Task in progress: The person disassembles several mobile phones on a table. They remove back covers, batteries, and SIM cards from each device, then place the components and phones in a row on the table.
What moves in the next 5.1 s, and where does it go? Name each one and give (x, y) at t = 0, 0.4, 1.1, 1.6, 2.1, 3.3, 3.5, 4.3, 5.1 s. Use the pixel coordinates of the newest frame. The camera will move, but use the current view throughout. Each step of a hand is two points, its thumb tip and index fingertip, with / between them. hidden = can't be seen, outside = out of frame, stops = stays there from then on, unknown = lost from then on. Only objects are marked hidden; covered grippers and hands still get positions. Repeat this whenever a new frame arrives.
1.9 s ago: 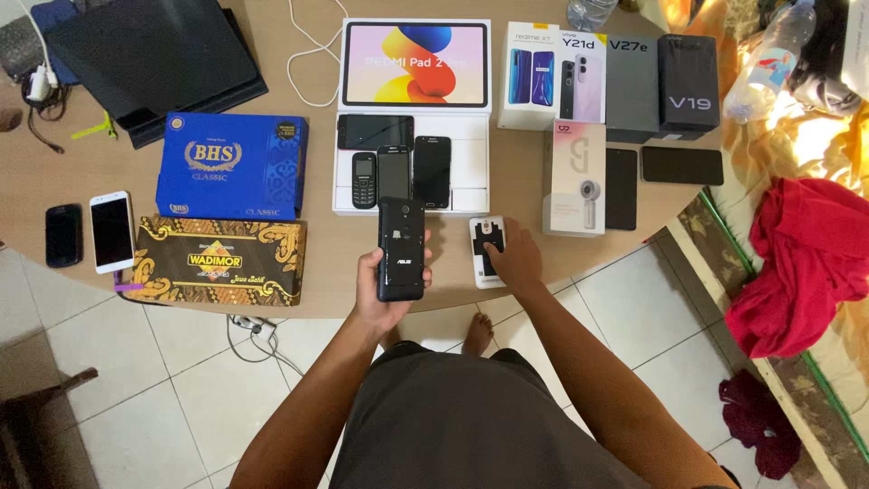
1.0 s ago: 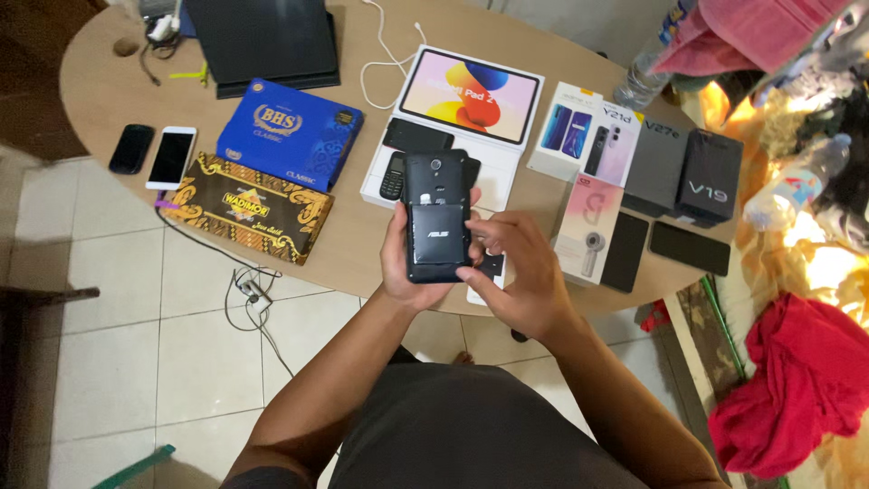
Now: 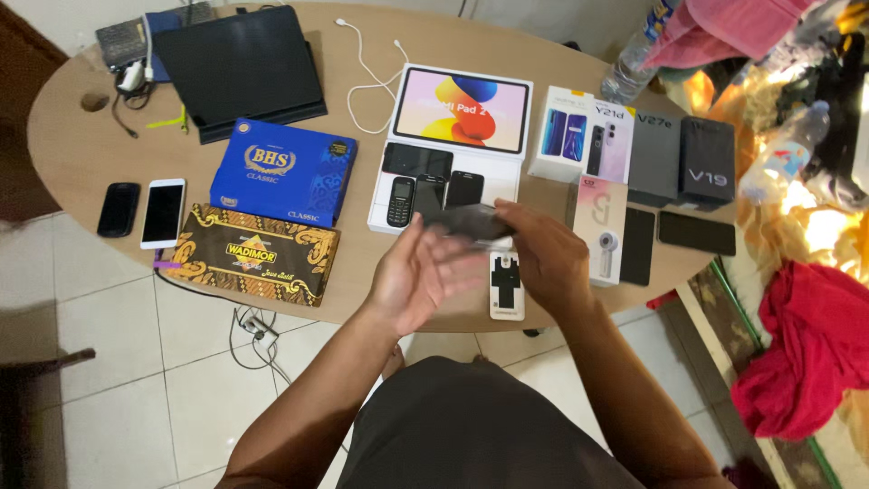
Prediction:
black ASUS phone: (468, 224) (455, 233) (454, 215) (453, 228) (436, 234) hidden hidden hidden (453, 280)
black ASUS battery: (470, 235) (465, 227) (460, 200) (461, 215) (457, 222) (621, 255) (622, 259) (624, 283) (572, 387)
left hand: (415, 214)/(462, 227) (423, 226)/(473, 226) (425, 201)/(466, 193) (427, 218)/(463, 213) (407, 223)/(449, 223) (393, 419)/(516, 388) (401, 429)/(531, 399) (410, 341)/(506, 355) (411, 286)/(434, 167)
right hand: (516, 226)/(502, 206) (505, 241)/(485, 205) (447, 236)/(470, 175) (446, 248)/(474, 193) (460, 236)/(453, 206) (634, 267)/(631, 252) (633, 272)/(633, 252) (654, 280)/(653, 270) (539, 355)/(556, 301)

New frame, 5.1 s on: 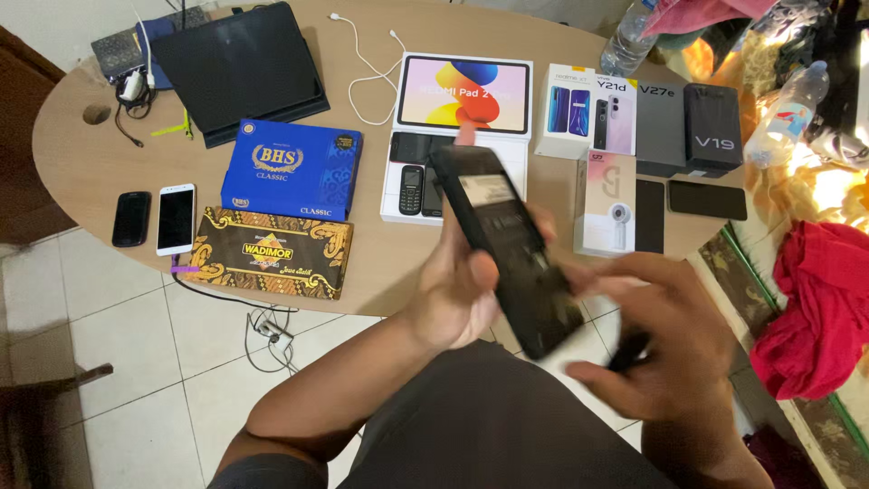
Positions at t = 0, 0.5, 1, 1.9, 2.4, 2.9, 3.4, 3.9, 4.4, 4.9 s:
black ASUS phone: (505, 251) (528, 208) (520, 246) (538, 194) (485, 190) (518, 189) (510, 173) (503, 158) (496, 146) (461, 184)
black ASUS battery: (630, 348) (604, 235) (609, 298) (618, 236) (537, 224) (594, 231) (576, 218) (562, 208) (550, 200) (501, 245)
left hand: (473, 257)/(471, 141) (507, 257)/(509, 236) (458, 261)/(451, 228) (486, 240)/(503, 209) (462, 214)/(509, 215) (462, 224)/(509, 209) (473, 357)/(531, 342) (474, 341)/(533, 319) (465, 166)/(487, 137) (476, 186)/(483, 186)
right hand: (593, 320)/(605, 266) (592, 163)/(581, 185) (602, 267)/(598, 247) (607, 149)/(591, 179) (507, 167)/(512, 120) (579, 196)/(588, 113) (567, 354)/(586, 249) (568, 337)/(587, 230) (534, 145)/(533, 99) (488, 198)/(478, 195)

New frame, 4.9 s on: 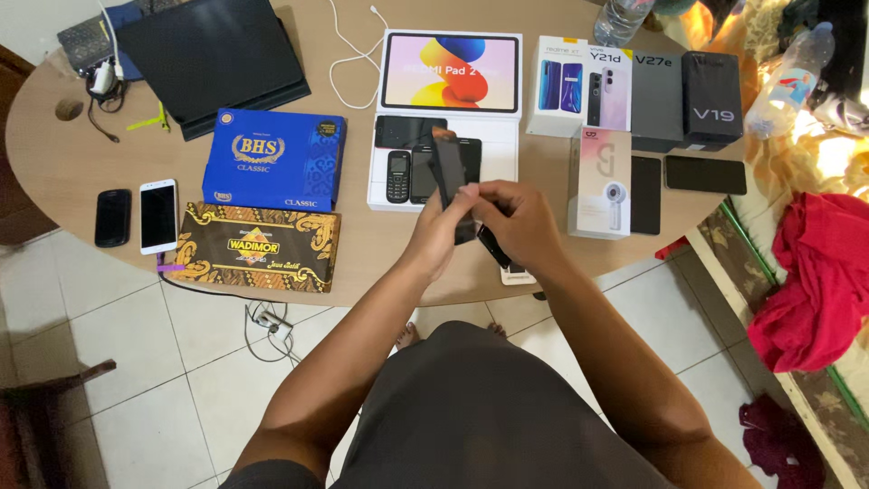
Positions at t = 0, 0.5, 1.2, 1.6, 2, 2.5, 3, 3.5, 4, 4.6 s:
black ASUS phone: (452, 183) (470, 257) (472, 257) (481, 259) stops
black ASUS battery: (494, 247) (527, 253) (533, 254) (489, 265) (455, 296) (452, 268) (459, 257) (463, 251) (494, 274) (551, 264)
left hand: (468, 186)/(476, 184) (474, 266)/(465, 241) (476, 260)/(452, 236) (476, 269)/(474, 258) (445, 299)/(445, 291) (446, 269)/(442, 269) (456, 258)/(452, 258) (461, 252)/(457, 252) (488, 278)/(486, 272) (542, 276)/(539, 250)
right hand: (479, 199)/(469, 196) (536, 252)/(539, 229) (544, 252)/(541, 238) (492, 265)/(492, 248) (456, 301)/(460, 277) (504, 285)/(509, 253) (509, 287)/(515, 250) (512, 282)/(518, 246) (525, 280)/(526, 259) (567, 272)/(570, 260)

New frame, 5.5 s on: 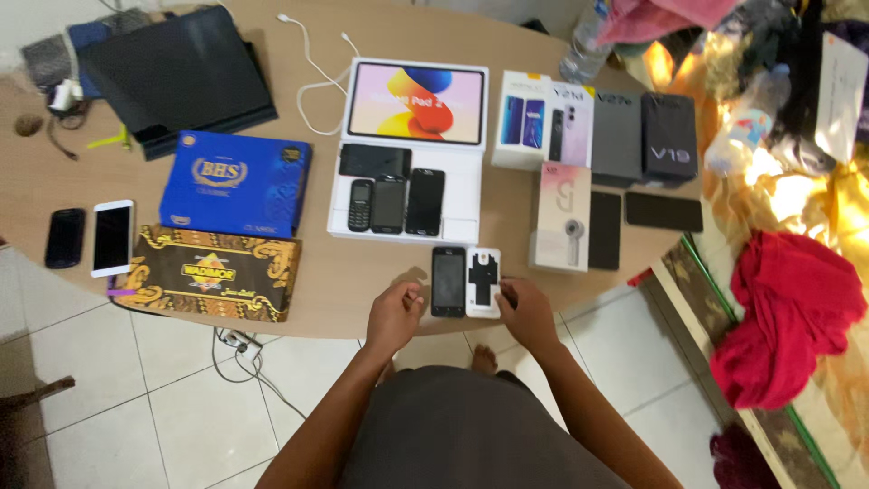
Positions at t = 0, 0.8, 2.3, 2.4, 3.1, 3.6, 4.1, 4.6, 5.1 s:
black Samsung phone: (425, 201) (420, 211) (417, 187) (385, 194) (371, 229) (380, 224) (376, 254) (377, 253) (382, 264)
left hand: (421, 299)/(418, 288) (412, 280)/(414, 250) (410, 282)/(368, 206) (401, 263)/(383, 194) (365, 260)/(378, 196) (376, 287)/(326, 220) (360, 258)/(405, 258) (394, 291)/(368, 236) (374, 262)/(409, 272)
right hand: (497, 296)/(502, 283) (428, 215)/(432, 220) (435, 229)/(448, 195) (410, 255)/(412, 221) (389, 297)/(386, 261) (423, 217)/(420, 179) (388, 253)/(386, 210) (399, 237)/(416, 216) (412, 247)/(405, 205)

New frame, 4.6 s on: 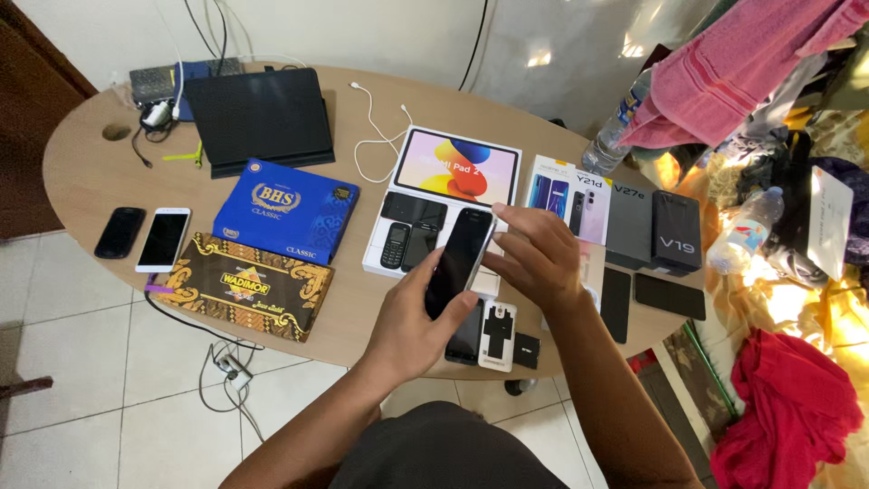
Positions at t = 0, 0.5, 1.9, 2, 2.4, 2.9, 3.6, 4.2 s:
black Samsung phone: (458, 264) (455, 277) (448, 271) (449, 272) (449, 267) (447, 269) (448, 278) (447, 279)
left hand: (470, 296)/(445, 252) (448, 275)/(470, 291) (432, 274)/(466, 275) (435, 271)/(467, 279) (437, 261)/(472, 274) (441, 263)/(467, 277) (438, 272)/(467, 282) (429, 269)/(466, 283)
right hand: (472, 256)/(499, 236) (479, 268)/(484, 229) (459, 267)/(472, 220) (463, 268)/(474, 221) (457, 264)/(484, 223) (457, 263)/(468, 219) (459, 273)/(480, 226) (453, 268)/(480, 227)

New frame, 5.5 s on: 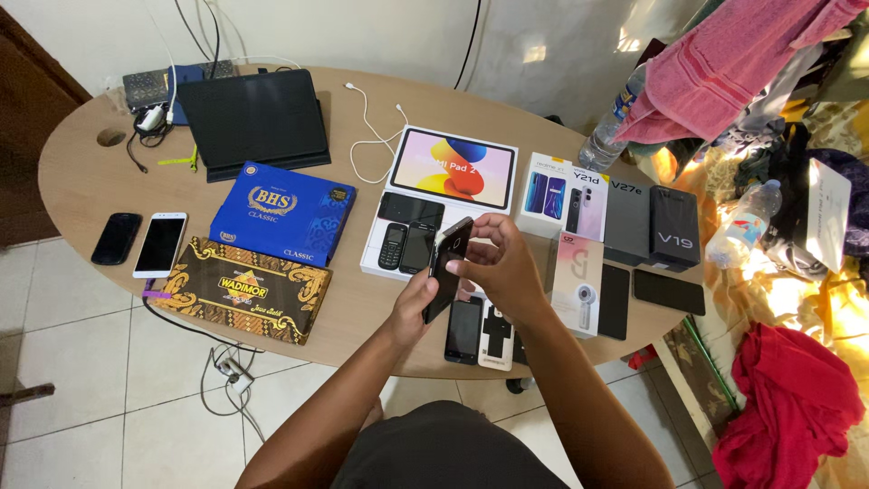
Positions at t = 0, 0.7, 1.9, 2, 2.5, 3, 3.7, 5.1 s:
black Samsung phone: (441, 270) (442, 266) (425, 262) (422, 260) (439, 268) (440, 272) (427, 263) (425, 268)
black Samsung back cover: (447, 272) (449, 267) (430, 262) (426, 259) (446, 269) (445, 273) (432, 263) (489, 259)
left hand: (428, 281)/(461, 271) (417, 266)/(459, 250) (401, 261)/(435, 249) (397, 254)/(439, 245) (416, 264)/(456, 270) (419, 275)/(458, 262) (403, 263)/(439, 244) (385, 250)/(426, 244)
right hand: (451, 265)/(473, 226) (452, 251)/(474, 218) (435, 269)/(444, 247) (428, 275)/(438, 251) (446, 249)/(465, 220) (462, 240)/(460, 230) (451, 251)/(445, 252) (493, 278)/(484, 265)

